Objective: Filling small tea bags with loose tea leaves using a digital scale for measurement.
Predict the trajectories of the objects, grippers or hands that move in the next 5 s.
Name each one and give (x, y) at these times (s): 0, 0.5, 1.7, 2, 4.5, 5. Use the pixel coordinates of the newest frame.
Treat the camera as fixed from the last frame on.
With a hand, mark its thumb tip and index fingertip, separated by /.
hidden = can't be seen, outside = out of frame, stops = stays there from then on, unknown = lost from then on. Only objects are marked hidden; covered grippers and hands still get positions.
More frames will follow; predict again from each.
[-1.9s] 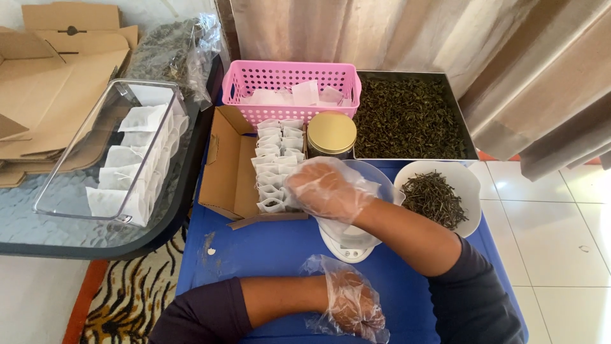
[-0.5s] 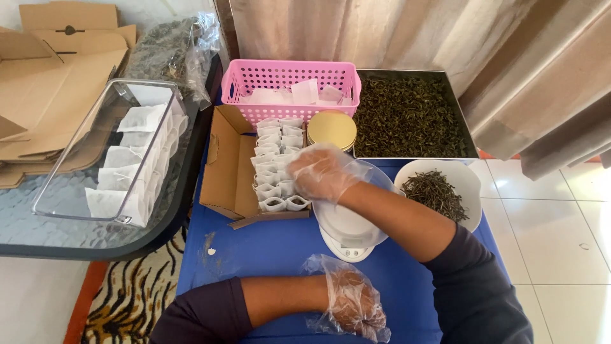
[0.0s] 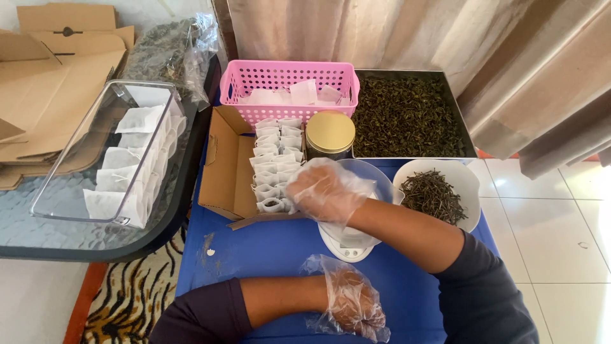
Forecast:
left hand: (366, 327)/(371, 324) (368, 333)/(367, 326) (276, 175)/(280, 175) (230, 142)/(230, 145) (366, 319)/(377, 318) (364, 321)/(378, 318)
right hand: (307, 173)/(318, 171) (354, 173)/(309, 164) (381, 157)/(379, 140) (396, 143)/(389, 138) (341, 103)/(334, 83) (315, 103)/(324, 102)

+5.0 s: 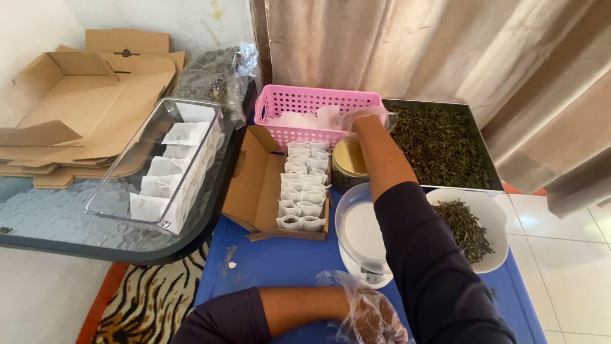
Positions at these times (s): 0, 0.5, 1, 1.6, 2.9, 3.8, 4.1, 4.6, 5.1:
empty white tea bag: hidden hidden hidden (362, 129) (391, 198) (362, 205) stops
small bunch of empty white tea bags: (329, 117) (334, 117) (339, 106) (348, 104) (351, 146) stops
left hand: outside outside outside outside (369, 210)/(371, 182) (366, 208)/(360, 188) (365, 205)/(360, 187) (361, 199)/(362, 189) (356, 203)/(359, 187)
right hand: (344, 127)/(353, 126) (349, 119)/(351, 129) (355, 121)/(360, 124) (376, 116)/(371, 115) (407, 178)/(393, 181) (362, 207)/(369, 209) (373, 207)/(369, 207) (372, 201)/(366, 207) (385, 204)/(374, 209)

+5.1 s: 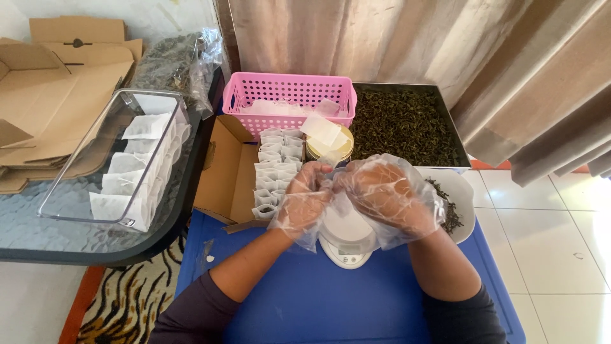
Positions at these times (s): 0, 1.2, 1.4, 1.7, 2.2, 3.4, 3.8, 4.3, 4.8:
empty white tea bag: (335, 187) (344, 196) (343, 197) (340, 193) (348, 200) (366, 217) (365, 215) stops
left hand: (330, 184)/(332, 169) (338, 195)/(341, 187) (334, 191)/(339, 186) (340, 195)/(341, 195) (339, 202)/(339, 206) (358, 218)/(354, 220) (356, 218)/(353, 219) stops
right hand: (357, 183)/(347, 189) (365, 205)/(378, 204) (341, 206)/(356, 203) (382, 195)/(382, 187) (440, 126)/(422, 130) (360, 151)/(353, 136) (398, 130)/(398, 123) (387, 139)/(395, 113) (395, 146)/(395, 129)

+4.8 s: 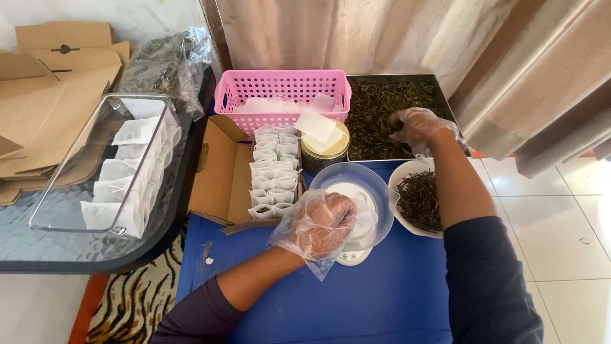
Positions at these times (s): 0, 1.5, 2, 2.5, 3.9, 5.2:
left hand: (352, 213)/(349, 216) (341, 219)/(345, 205) stops
right hand: (392, 141)/(392, 123) (443, 147)/(439, 143) (382, 144)/(383, 134) (380, 123)/(391, 127) (486, 134)/(445, 130) (433, 145)/(443, 148)

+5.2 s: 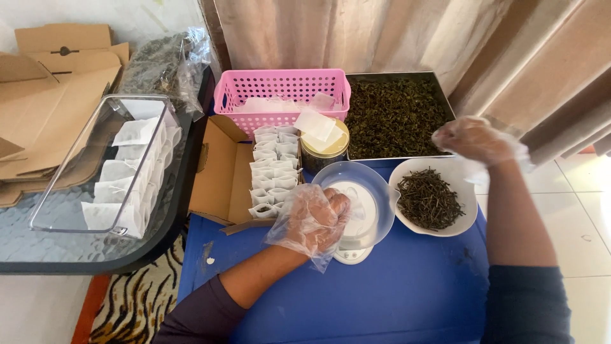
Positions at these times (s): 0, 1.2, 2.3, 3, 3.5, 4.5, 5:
right hand: (432, 142)/(442, 145) (404, 126)/(409, 128) (408, 119)/(412, 125) (424, 136)/(430, 143) (450, 141)/(447, 141) (409, 142)/(408, 131) (411, 144)/(407, 131)

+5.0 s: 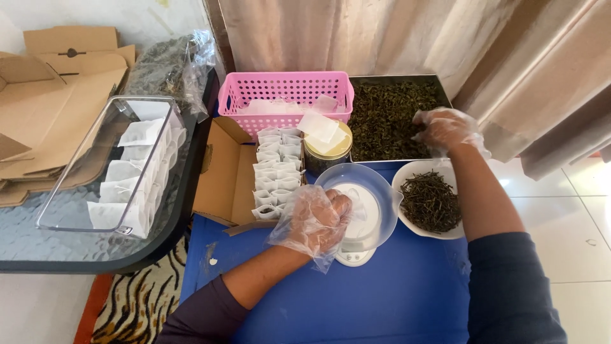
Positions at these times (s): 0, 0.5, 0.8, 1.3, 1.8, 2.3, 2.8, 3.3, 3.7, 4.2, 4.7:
right hand: (414, 147)/(411, 134) (404, 138)/(402, 137) (400, 127)/(407, 131) (409, 120)/(412, 115) (438, 148)/(442, 152) (404, 129)/(407, 123) (412, 124)/(420, 116) (383, 128)/(385, 131) (387, 128)/(394, 130) (384, 128)/(384, 127) (418, 150)/(411, 152)

